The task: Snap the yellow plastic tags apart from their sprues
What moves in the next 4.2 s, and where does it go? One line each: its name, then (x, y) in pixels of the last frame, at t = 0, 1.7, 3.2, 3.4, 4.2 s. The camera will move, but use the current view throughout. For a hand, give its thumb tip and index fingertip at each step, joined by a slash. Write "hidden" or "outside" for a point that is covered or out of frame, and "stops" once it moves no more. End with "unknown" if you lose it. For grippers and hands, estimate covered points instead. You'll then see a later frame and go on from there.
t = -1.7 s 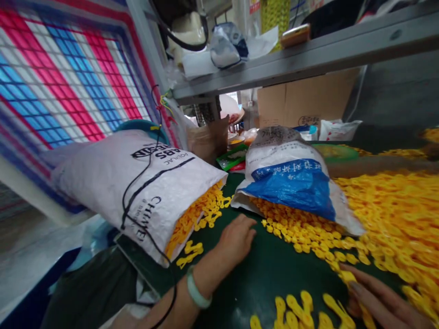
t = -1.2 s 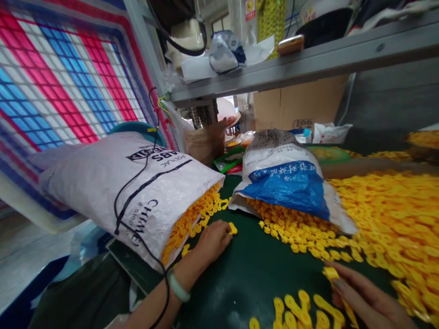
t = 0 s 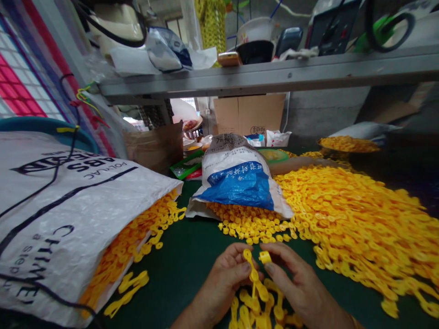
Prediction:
small pile of yellow tags: (259, 309) outside hidden hidden hidden
few loose yellow tags: (128, 292) (128, 292) (128, 292) (133, 281) (223, 291)
left hand: (252, 266)/(252, 250) outside/(254, 299) outside (139, 304)/(147, 286) (235, 305)/(232, 281)
right hand: (270, 263)/(261, 250) outside/(275, 312) outside unknown

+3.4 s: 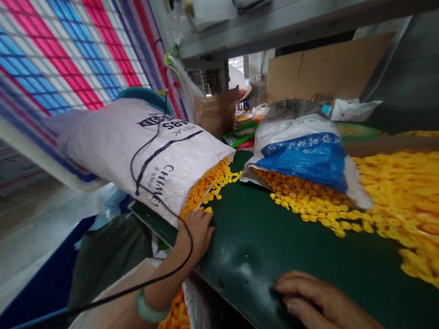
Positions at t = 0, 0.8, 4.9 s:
few loose yellow tags: (204, 213) (278, 244) hidden
left hand: (210, 228)/(213, 219) (291, 258)/(287, 240) (223, 187)/(220, 184)

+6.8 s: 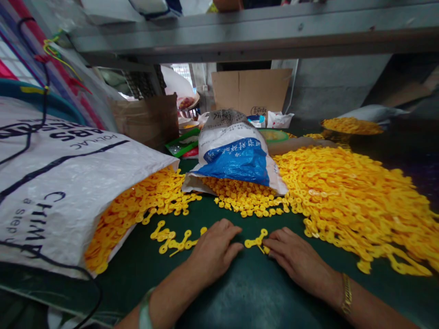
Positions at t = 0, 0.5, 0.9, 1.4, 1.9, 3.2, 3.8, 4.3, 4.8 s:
yellow plastic tag with sprue: (257, 241) (256, 245) (259, 243) (263, 245) (264, 250) (260, 240) (262, 243) (254, 246) (252, 250)
small round yellow plastic piece: (266, 249) (275, 242) (275, 233) (277, 229) (278, 228) (281, 232) (283, 230) (270, 235) (260, 232)
left hand: (240, 246)/(244, 234) (252, 251)/(253, 250) (258, 246)/(253, 239) (255, 235)/(255, 236) (256, 238)/(258, 239) (254, 240)/(252, 230) (256, 251)/(256, 233) (259, 243)/(260, 231) (256, 242)/(259, 230)
right hand: (270, 251)/(263, 253) (274, 248)/(266, 243) (275, 234)/(268, 230) (276, 229)/(273, 225) (277, 228)/(272, 225) (277, 235)/(275, 227) (278, 233)/(277, 226) (271, 238)/(264, 230) (262, 228)/(252, 228)

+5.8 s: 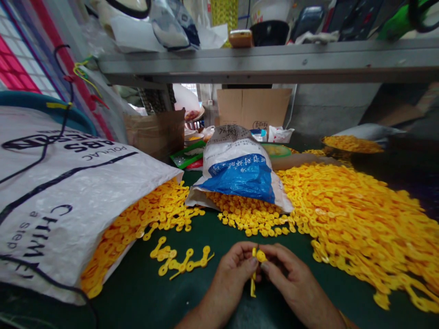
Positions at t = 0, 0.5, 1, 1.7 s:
right hand: (263, 262)/(254, 249) (262, 265)/(256, 257) (268, 253)/(260, 249) (270, 257)/(260, 252)

